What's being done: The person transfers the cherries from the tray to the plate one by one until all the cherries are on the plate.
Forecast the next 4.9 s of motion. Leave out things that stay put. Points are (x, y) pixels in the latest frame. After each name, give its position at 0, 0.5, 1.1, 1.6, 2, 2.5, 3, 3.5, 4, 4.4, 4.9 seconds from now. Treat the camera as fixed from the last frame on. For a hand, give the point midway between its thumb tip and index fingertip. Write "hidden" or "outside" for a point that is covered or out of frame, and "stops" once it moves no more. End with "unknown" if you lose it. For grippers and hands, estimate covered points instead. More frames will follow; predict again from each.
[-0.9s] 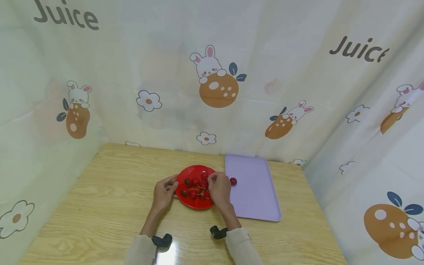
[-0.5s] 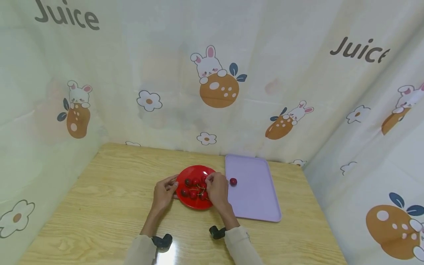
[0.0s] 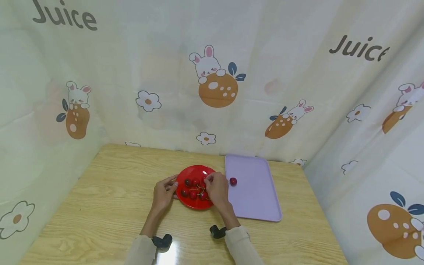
dark red cherry: (233, 181) (233, 181) (233, 181) (232, 182) (232, 182) (231, 183) (229, 184) (227, 182) (224, 181) (219, 178) (215, 177)
right hand: (212, 177) (231, 169) (234, 179) (232, 179) (233, 179) (237, 177) (240, 177) (240, 176) (236, 176) (232, 175) (228, 172)

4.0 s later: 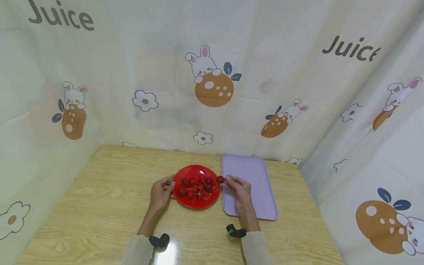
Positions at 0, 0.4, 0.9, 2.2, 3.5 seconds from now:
dark red cherry: (221, 180) (216, 177) (212, 176) (198, 174) (203, 175)
right hand: (233, 175) (228, 174) (225, 172) (208, 169) (201, 175)

